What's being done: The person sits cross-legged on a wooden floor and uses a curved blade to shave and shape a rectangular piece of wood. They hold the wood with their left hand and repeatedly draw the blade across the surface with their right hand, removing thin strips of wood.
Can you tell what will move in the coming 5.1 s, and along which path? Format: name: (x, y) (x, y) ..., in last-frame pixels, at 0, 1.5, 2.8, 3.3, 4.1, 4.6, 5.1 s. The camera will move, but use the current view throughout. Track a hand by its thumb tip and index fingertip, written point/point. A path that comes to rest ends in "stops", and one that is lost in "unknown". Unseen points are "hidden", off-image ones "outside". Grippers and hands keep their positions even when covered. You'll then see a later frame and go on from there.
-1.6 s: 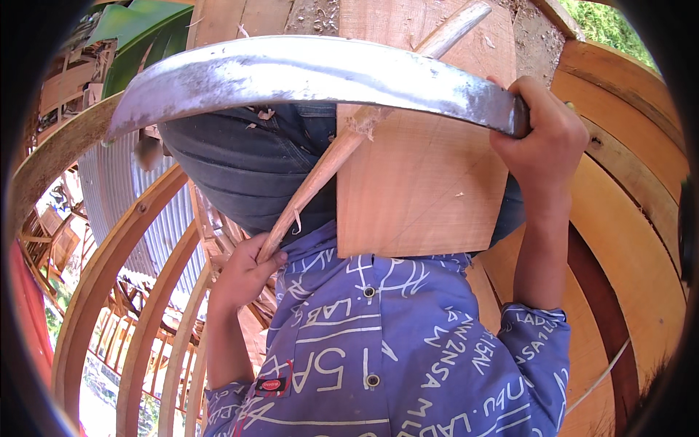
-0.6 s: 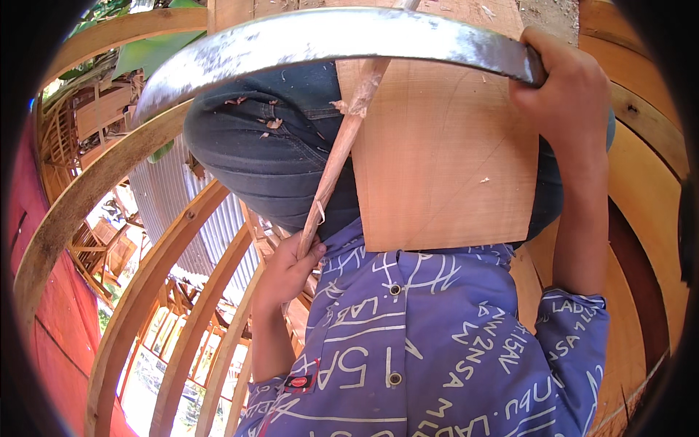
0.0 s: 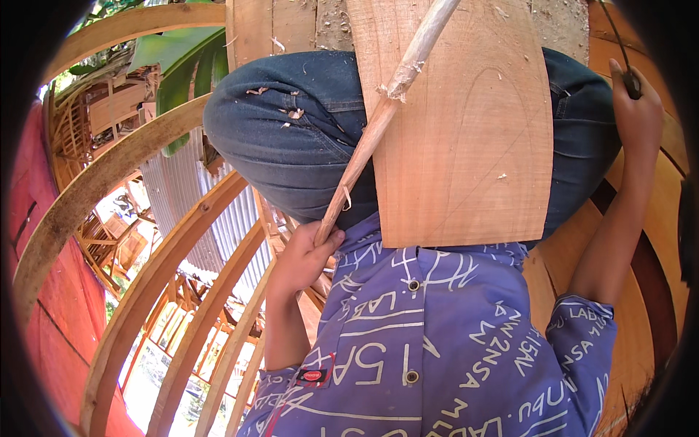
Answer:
curved machete with wooden handle: hidden hidden hidden hidden (394, 29) (406, 23) (416, 24)
long partly carved wooden stick: (379, 122) (375, 130) (386, 130) (385, 132) (389, 105) (414, 105) (435, 110)
left hand: (341, 235)/(334, 247) (342, 232)/(338, 247) (349, 232)/(345, 246) (352, 229)/(349, 244) (352, 230)/(352, 239) (358, 230)/(353, 237) (359, 226)/(354, 234)

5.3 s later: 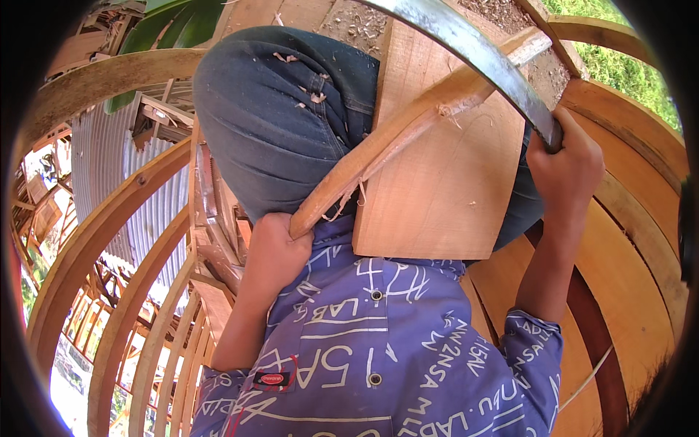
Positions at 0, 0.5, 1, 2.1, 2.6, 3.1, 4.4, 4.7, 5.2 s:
curved machete with wooden handle: (475, 49) (555, 44) (526, 55) (441, 68) (508, 66) (525, 73) (460, 26) (456, 25) (464, 29)
long partly carved wooden stick: (399, 131) (398, 126) (405, 131) (365, 120) (363, 103) (319, 126) (359, 94) stops
left hand: (303, 228)/(298, 237) (302, 230)/(300, 239) (302, 230)/(299, 239) (306, 225)/(300, 237) (299, 227)/(296, 239) (277, 236)/(276, 251) unknown
right hand: (539, 130)/(547, 118) (563, 123)/(569, 124) (556, 140)/(561, 133) (541, 134)/(548, 126) (541, 114)/(549, 111) (536, 102)/(546, 96) (512, 88)/(515, 80) (513, 90)/(517, 86) (522, 95)/(522, 85)

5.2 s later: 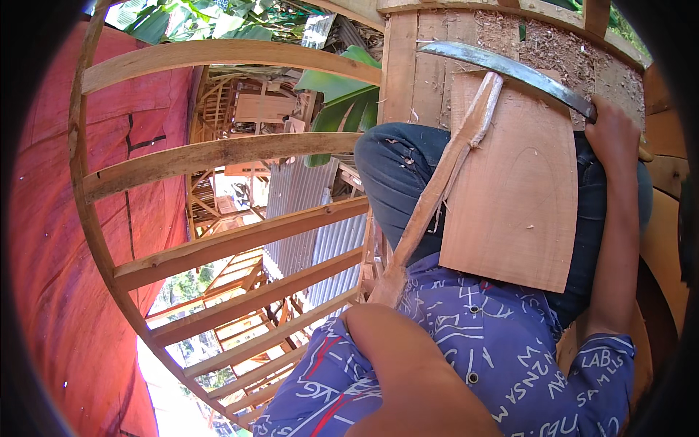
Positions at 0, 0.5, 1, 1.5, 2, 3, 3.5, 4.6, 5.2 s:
curved machete with wooden handle: (530, 75) (518, 71) (545, 70) (520, 40) (468, 130) (559, 25) (491, 80) (553, 64) (527, 46)
long partly carved wooden stick: (451, 162) (451, 162) (451, 162) (487, 181) (491, 190) (494, 207) (489, 205) (483, 206) (498, 201)
right hand: (598, 117)/(596, 106) (600, 119)/(599, 97) (597, 111)/(601, 101) (601, 110)/(609, 109) (555, 145)/(561, 140) (625, 134)/(634, 138) (586, 133)/(588, 120) (608, 155)/(613, 150) (541, 170)/(554, 183)

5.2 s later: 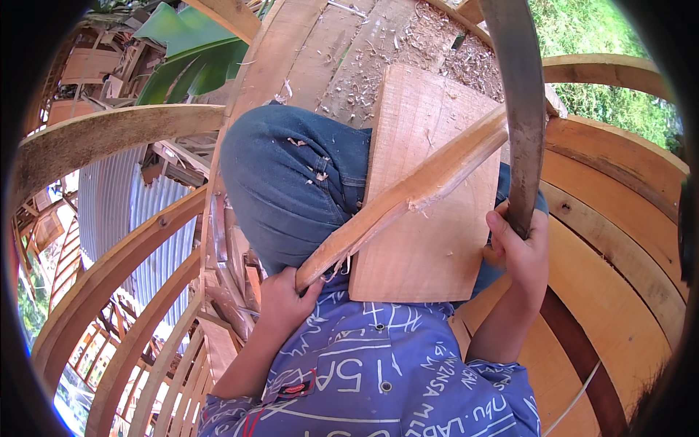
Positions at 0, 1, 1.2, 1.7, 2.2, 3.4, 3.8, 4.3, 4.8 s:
curved machete with wooden handle: (524, 98) (423, 126) (447, 112) (444, 123) (474, 110) (490, 110) (510, 118) (524, 116) (464, 119)
long partly carved wooden stick: (384, 210) (365, 203) (367, 203) (367, 202) (375, 208) (383, 211) (380, 213) (378, 212) (365, 206)
left hand: (320, 280)/(299, 285) (296, 284)/(295, 296) stops
right hand: (487, 214)/(493, 226) (451, 249)/(454, 254) (468, 237)/(468, 244) (457, 233)/(454, 236) (478, 220)/(475, 229) (492, 216)/(490, 229) (505, 215)/(499, 222) (500, 216)/(492, 222) (473, 231)/(466, 232)

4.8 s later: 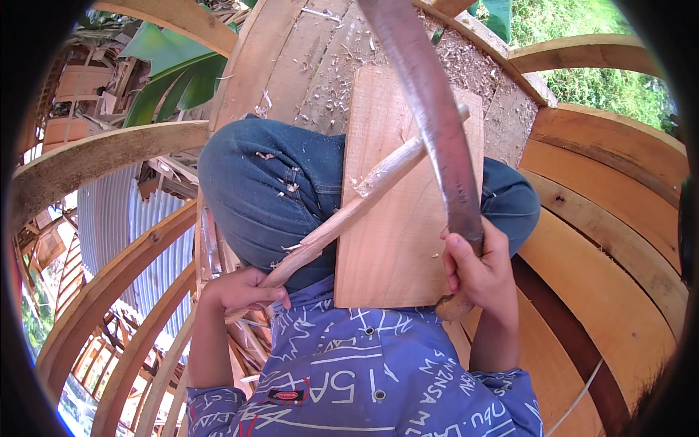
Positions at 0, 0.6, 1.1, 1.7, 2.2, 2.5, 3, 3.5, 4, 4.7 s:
curved machete with wooden handle: (437, 115) (434, 108) (446, 84) (395, 131) (387, 132) (447, 101) (422, 106) (420, 114) (410, 112) (410, 119)
long partly carved wooden stick: (349, 212) (347, 214) (344, 219) (332, 219) (331, 219) (341, 217) (340, 214) (338, 207) stops
right hand: (454, 232)/(447, 233) (460, 227)/(453, 233) (460, 226)/(453, 222) (436, 250)/(431, 242) (437, 254)/(435, 248) (454, 230)/(447, 221) (449, 237)/(442, 229) (442, 241)/(435, 222) (455, 252)/(448, 244) (433, 253)/(428, 245)

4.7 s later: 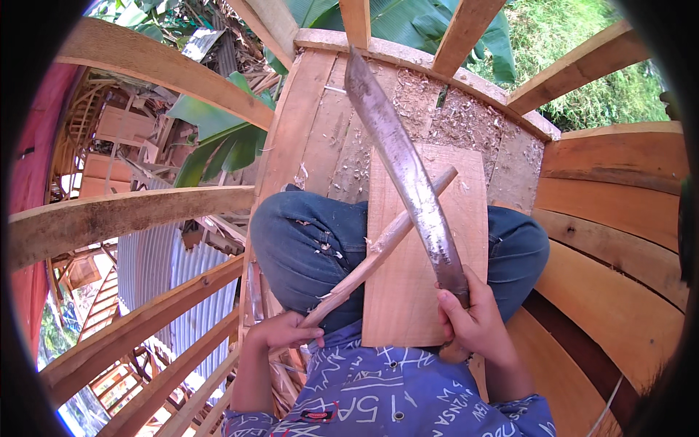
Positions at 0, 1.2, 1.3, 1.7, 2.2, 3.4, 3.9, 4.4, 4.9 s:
curved machete with wooden handle: (415, 186) (446, 158) (459, 157) (443, 186) (472, 202) (470, 206) (475, 205) (486, 203) (392, 235)
long partly carved wooden stick: (366, 267) (371, 279) (371, 279) (373, 281) (377, 284) (370, 284) (372, 282) (368, 273) (345, 271)
right hand: (441, 294)/(438, 288) (482, 263)/(474, 259) (476, 265)/(468, 260) (458, 280)/(456, 274) (481, 274)/(475, 266) (479, 275)/(473, 269) (479, 276)/(472, 265) (484, 263)/(476, 255) (439, 304)/(436, 299)

